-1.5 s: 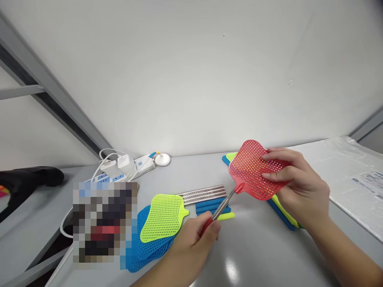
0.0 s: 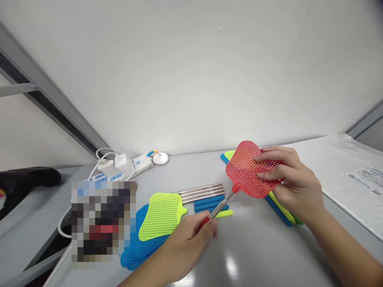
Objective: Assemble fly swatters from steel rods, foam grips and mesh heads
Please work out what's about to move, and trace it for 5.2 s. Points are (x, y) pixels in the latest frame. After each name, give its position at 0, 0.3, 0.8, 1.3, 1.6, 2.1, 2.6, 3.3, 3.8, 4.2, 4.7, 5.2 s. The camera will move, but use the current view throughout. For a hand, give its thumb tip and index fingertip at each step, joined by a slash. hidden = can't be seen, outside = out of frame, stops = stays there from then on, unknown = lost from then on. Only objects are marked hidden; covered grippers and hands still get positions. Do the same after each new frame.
red telescopic fly swatter: (235, 189) (230, 194) (224, 188) (213, 184) (225, 201) (225, 202) (226, 204) (234, 196) (242, 181) (237, 189) (246, 183) (256, 171)
left hand: (217, 218)/(215, 239) (212, 218)/(217, 250) (196, 209)/(190, 217) (182, 201)/(180, 201) (193, 210)/(184, 218) (193, 211)/(186, 218) (193, 212)/(188, 218) (218, 225)/(219, 236) (204, 215)/(199, 231) (220, 221)/(224, 244) (213, 216)/(202, 243) (198, 213)/(191, 226)
right hand: (266, 174)/(262, 182) (262, 180)/(259, 190) (258, 184)/(258, 199) (252, 182)/(248, 161) (246, 189)/(258, 194) (240, 186)/(247, 186) (246, 182)/(249, 179) (226, 197)/(242, 225) (261, 159)/(255, 166) (220, 206)/(221, 217) (245, 175)/(241, 183) (272, 154)/(265, 162)

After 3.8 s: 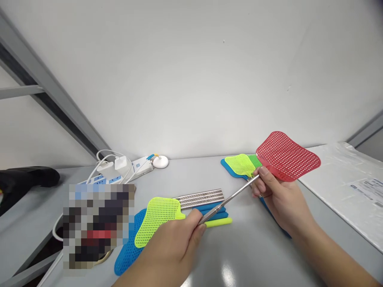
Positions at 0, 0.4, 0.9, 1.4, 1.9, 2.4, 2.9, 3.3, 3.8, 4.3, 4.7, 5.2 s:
red telescopic fly swatter: (242, 189) (238, 197) (247, 191) (257, 179) (256, 185) (255, 177) (253, 175) (273, 185) (254, 182) (256, 175) (230, 193) (218, 183)
left hand: (203, 222)/(197, 240) (220, 231)/(223, 254) (213, 225)/(200, 253) (197, 220)/(190, 234) (198, 222)/(192, 233) (184, 210)/(173, 221) (176, 202)/(162, 214) (191, 210)/(174, 216) (172, 193)/(158, 206) (199, 231)/(199, 225) (176, 198)/(174, 226) (154, 186)/(150, 210)
right hand: (262, 167)/(256, 174) (219, 214)/(221, 226) (246, 183)/(241, 191) (274, 163)/(266, 170) (239, 189)/(230, 200) (295, 150)/(293, 157) (316, 146)/(306, 156) (261, 176)/(250, 188) (271, 171)/(260, 178) (279, 163)/(271, 171) (251, 180)/(242, 186) (263, 168)/(256, 174)

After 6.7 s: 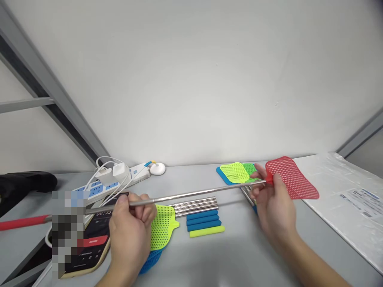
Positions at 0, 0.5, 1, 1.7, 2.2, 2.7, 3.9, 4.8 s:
red telescopic fly swatter: (180, 196) (187, 218) (203, 206) (223, 197) (220, 212) (224, 199) (239, 207) (222, 206)
left hand: (129, 192)/(130, 215) (160, 206)/(163, 237) (162, 209)/(165, 236) (123, 202)/(127, 230) (131, 209)/(135, 239) (132, 199)/(142, 212) (204, 229)/(197, 252) (206, 227)/(203, 252)
right hand: (279, 172)/(261, 166) (258, 197)/(234, 189) (269, 178)/(253, 180) (276, 180)/(261, 179) (256, 197)/(234, 197) (260, 182)/(241, 185) (248, 187)/(228, 205) (218, 202)/(199, 209)

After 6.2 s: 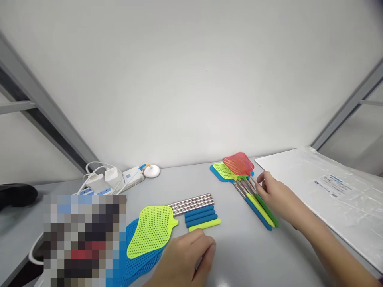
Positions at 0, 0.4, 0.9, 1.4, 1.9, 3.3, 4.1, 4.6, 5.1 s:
red telescopic fly swatter: (251, 179) (240, 178) (240, 178) (245, 184) stops
lime green foam grip: (205, 225) (205, 225) (205, 225) (204, 226) (209, 245) (207, 238) (204, 235) (180, 225) (176, 220)
steel rod: (190, 199) (190, 199) (190, 199) (190, 199) (183, 199) (234, 202) (225, 209) (212, 215) (201, 208)
left hand: (213, 249)/(215, 258) (208, 242)/(212, 254) (209, 245)/(211, 256) (196, 231)/(196, 240) (214, 260)/(207, 253) (214, 243)/(206, 258) (211, 238)/(209, 252) (166, 196)/(174, 202) (178, 201)/(177, 200)
right hand: (255, 182)/(258, 185) (247, 183)/(249, 187) (245, 183)/(249, 189) (213, 192)/(215, 198) (195, 193)/(196, 196) (217, 207)/(220, 225) (222, 208)/(217, 212) (215, 219)/(212, 220) (219, 207)/(220, 204)

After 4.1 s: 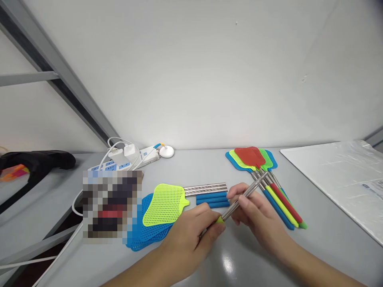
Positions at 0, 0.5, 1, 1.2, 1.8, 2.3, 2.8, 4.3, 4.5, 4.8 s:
lime green foam grip: (217, 222) (191, 208) (189, 202) (187, 204) (189, 217) (209, 212) (159, 167) (187, 193) (199, 205) (196, 201)
steel rod: (242, 199) (226, 202) (212, 193) (210, 198) (211, 213) (212, 209) (144, 158) (183, 187) (204, 197) (209, 190)
lime green mesh head: (165, 204) (165, 204) (165, 204) (165, 204) (165, 204) (165, 204) (165, 204) hidden (261, 160) (264, 162)
left hand: (222, 224)/(219, 237) (178, 176)/(185, 183) (190, 182)/(188, 181) (185, 179)/(185, 180) (174, 187)/(192, 199) (216, 215)/(207, 210) (160, 169)/(162, 167) (190, 194)/(191, 198) (202, 206)/(201, 211) (201, 203)/(200, 209)
right hand: (237, 196)/(231, 200) (228, 206)/(225, 206) (233, 194)/(234, 192) (231, 201)/(224, 198) (225, 217)/(219, 222) (231, 210)/(223, 203) (173, 207)/(176, 181) unknown

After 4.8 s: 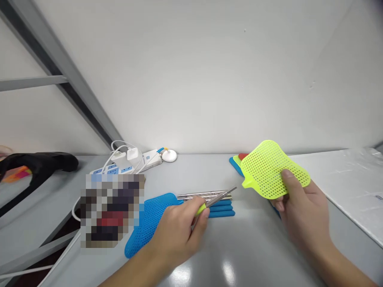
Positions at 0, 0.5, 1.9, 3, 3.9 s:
lime green foam grip: (200, 210) (203, 211) hidden (197, 244) (200, 247)
steel rod: (216, 199) (219, 202) (228, 215) stops
lime green mesh head: (272, 170) (267, 173) (263, 175) (257, 170) (257, 175)
left hand: (206, 212)/(204, 218) (209, 214)/(204, 223) (221, 222)/(226, 241) (213, 222)/(222, 244) (216, 219)/(222, 243)
right hand: (283, 172)/(280, 186) (278, 176)/(275, 189) (265, 176)/(264, 186) (250, 186)/(256, 198) (247, 190)/(260, 210)

